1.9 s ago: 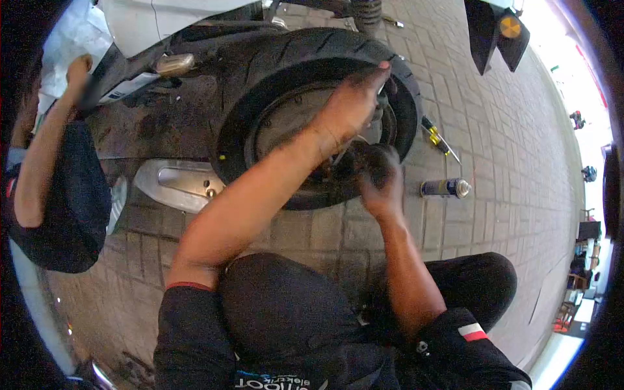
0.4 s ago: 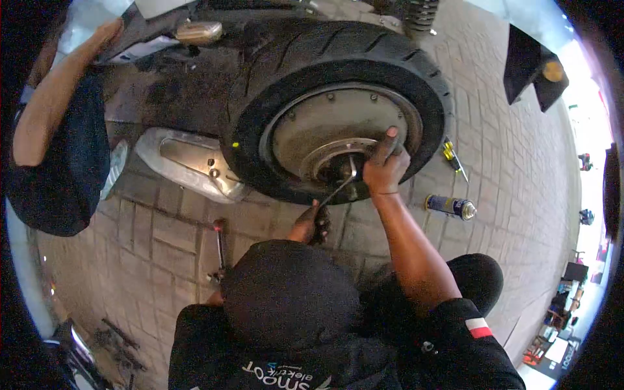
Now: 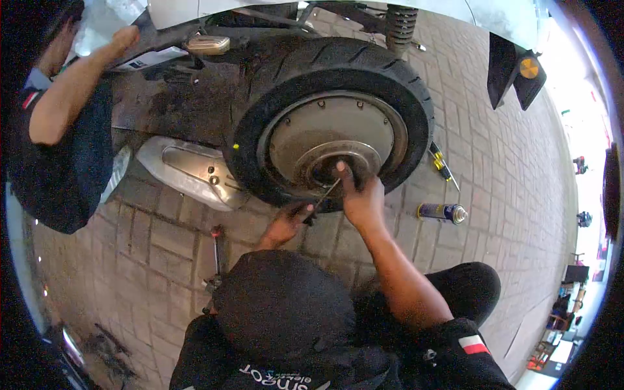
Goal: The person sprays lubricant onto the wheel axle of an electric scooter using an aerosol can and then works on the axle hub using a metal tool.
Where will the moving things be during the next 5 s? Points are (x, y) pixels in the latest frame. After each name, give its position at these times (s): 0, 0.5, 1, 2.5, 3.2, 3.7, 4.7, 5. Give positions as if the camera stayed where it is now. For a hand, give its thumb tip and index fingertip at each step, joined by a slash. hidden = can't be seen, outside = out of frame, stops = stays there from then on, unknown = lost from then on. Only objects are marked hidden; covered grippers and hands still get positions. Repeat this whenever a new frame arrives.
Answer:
L-shaped metal hex key: (327, 195) (322, 199) (300, 182) (369, 170) (344, 179) (330, 184) (286, 205) (372, 145)
left hand: (312, 206)/(312, 204) (311, 215)/(311, 213) (280, 178)/(277, 175) (277, 138)/(269, 136) (223, 102)/(229, 101) (225, 107)/(219, 106) (276, 206)/(274, 192) (282, 146)/(278, 122)
right hand: (342, 163)/(348, 164) (334, 175)/(344, 176) (335, 194)/(343, 171) (434, 143)/(422, 149) (267, 121)/(288, 103) (303, 218)/(295, 205) (327, 210)/(317, 201) (341, 179)/(344, 165)

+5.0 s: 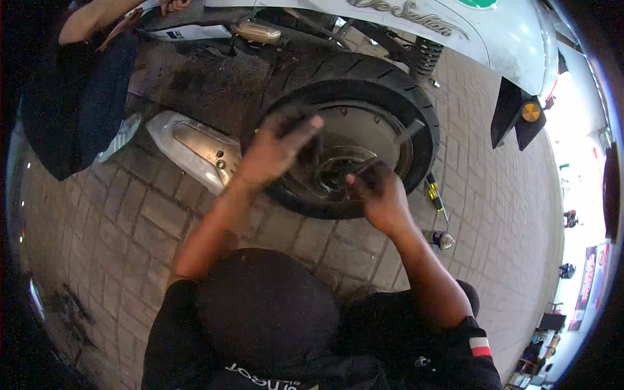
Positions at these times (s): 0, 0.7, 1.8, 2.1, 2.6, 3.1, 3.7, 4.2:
L-shaped metal hex key: (385, 154) (387, 183) (373, 185) (368, 192) (381, 183) (390, 176) (327, 174) (335, 183)
left hand: (310, 136)/(308, 116) (348, 171)/(347, 174) (350, 169)/(347, 183) (349, 170)/(348, 184) (348, 165)/(345, 178) (263, 81)/(263, 80) (282, 73)/(275, 72) (281, 156)/(274, 144)
right hand: (354, 179)/(357, 168) (367, 178)/(355, 180) (391, 181)/(384, 180) (386, 192)/(375, 190) (418, 172)/(404, 164) (450, 152)/(433, 139) (265, 165)/(267, 162) (310, 224)/(303, 205)

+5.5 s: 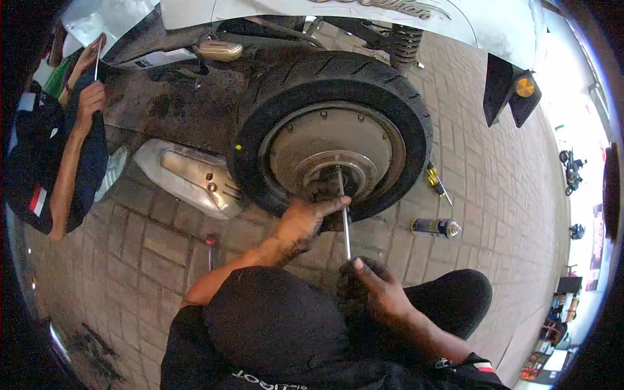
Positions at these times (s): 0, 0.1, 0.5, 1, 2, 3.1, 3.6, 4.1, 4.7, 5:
L-shaped metal hex key: (345, 219) (343, 221) (342, 218) (345, 211) (347, 218) (344, 218) (348, 217) (336, 221) (264, 237) (294, 253)
left hand: (349, 205)/(334, 191) (346, 202)/(333, 193) (346, 198)/(338, 182) (352, 226)/(349, 217) (347, 210)/(356, 212) (339, 207)/(352, 210) (339, 203)/(354, 207) (336, 206)/(347, 202) (269, 239)/(271, 237) (284, 261)/(287, 253)
right hand: (354, 263)/(346, 269) (357, 258)/(348, 270) (354, 252)/(351, 275) (341, 248)/(357, 260) (339, 265)/(349, 264) (378, 237)/(343, 254) (350, 257)/(360, 245) (350, 179)/(349, 180) (346, 240)/(354, 234) (327, 258)/(333, 248)

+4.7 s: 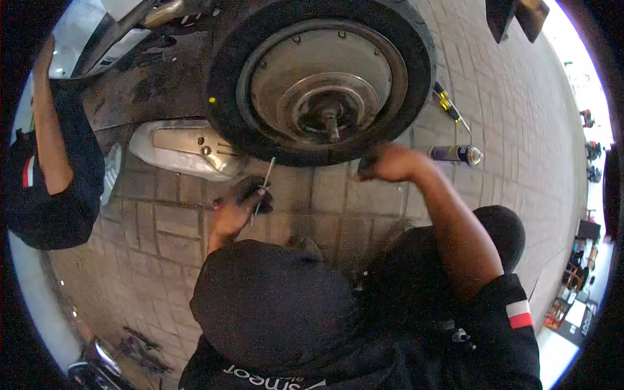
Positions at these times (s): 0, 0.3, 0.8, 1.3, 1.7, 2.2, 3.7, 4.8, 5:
L-shaped metal hex key: (263, 189) (302, 201) (308, 168) (314, 147) (315, 148) (310, 148) (360, 161) (312, 175) (311, 171)
left hand: (268, 191)/(272, 188) (292, 211)/(294, 202) (305, 167)/(301, 151) (312, 138)/(307, 137) (314, 142)/(306, 136) (306, 152)/(304, 136) (335, 191)/(335, 184) (310, 187)/(319, 185) (317, 185)/(320, 181)
right hand: (354, 177)/(364, 170) (341, 200)/(346, 189) (330, 191)/(327, 186) (325, 182)/(318, 175) (312, 186)/(308, 179) (292, 184)/(293, 177) (376, 133)/(372, 133) (308, 143)/(306, 145) (307, 148)/(308, 147)

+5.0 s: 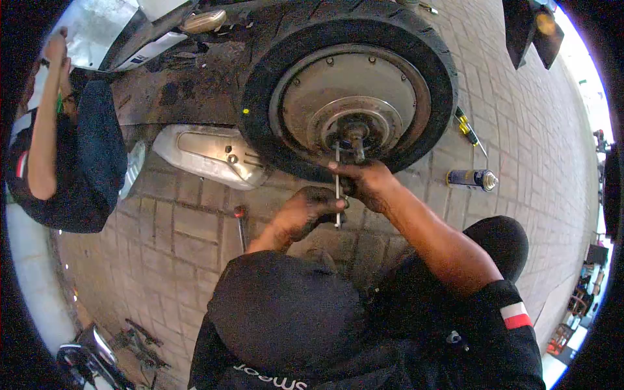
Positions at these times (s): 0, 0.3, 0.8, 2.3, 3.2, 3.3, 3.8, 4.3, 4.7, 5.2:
L-shaped metal hex key: (337, 189) (344, 192) (344, 193) (342, 195) (344, 205) (352, 204) (373, 187) (382, 183) (378, 181) (383, 189)
left hand: (343, 202)/(344, 199) (342, 201)/(344, 204) (345, 198)/(352, 199) (344, 206)/(350, 201) (339, 225)/(338, 218) (351, 219)/(351, 209) (376, 199)/(377, 195) (382, 187)/(387, 187) (380, 190)/(385, 190) (383, 195)/(390, 196)
right hand: (334, 167)/(335, 166) (336, 166)/(334, 166) (336, 168)/(331, 169) (337, 153)/(340, 160) (353, 209)/(358, 206) (354, 200)/(357, 202) (375, 158)/(371, 157) (400, 170)/(402, 186) (362, 221)/(376, 229) (374, 230)/(382, 229)

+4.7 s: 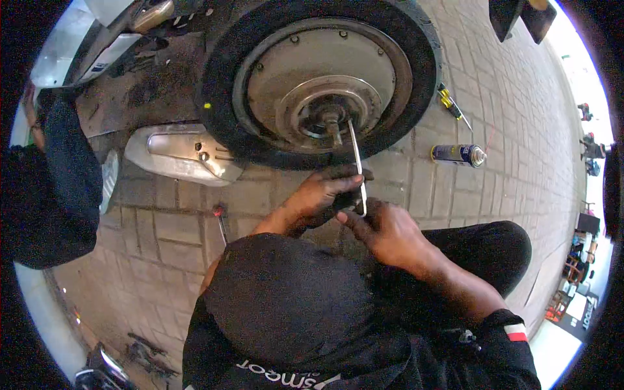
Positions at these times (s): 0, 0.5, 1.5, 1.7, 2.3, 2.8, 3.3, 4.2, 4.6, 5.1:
L-shaped metal hex key: (359, 168) (365, 177) (347, 140) (351, 135) (350, 134) (350, 130) (366, 138) (350, 106) (366, 110) (364, 152)
left hand: (361, 178)/(367, 176) (366, 184)/(373, 183) (350, 147)/(345, 141) (353, 145)/(348, 138) (355, 137)/(346, 135) (354, 144)/(340, 124) (352, 134)/(342, 127) (343, 131)/(347, 139) (349, 140)/(354, 147) (347, 135)/(342, 131)
right hand: (344, 215)/(361, 219) (358, 226)/(367, 219) (354, 156)/(351, 150) (355, 155)/(352, 149) (356, 156)/(356, 152) (360, 154)/(360, 148) (378, 139)/(385, 141) (346, 40)/(360, 39) (363, 51)/(372, 48) (382, 176)/(384, 167)

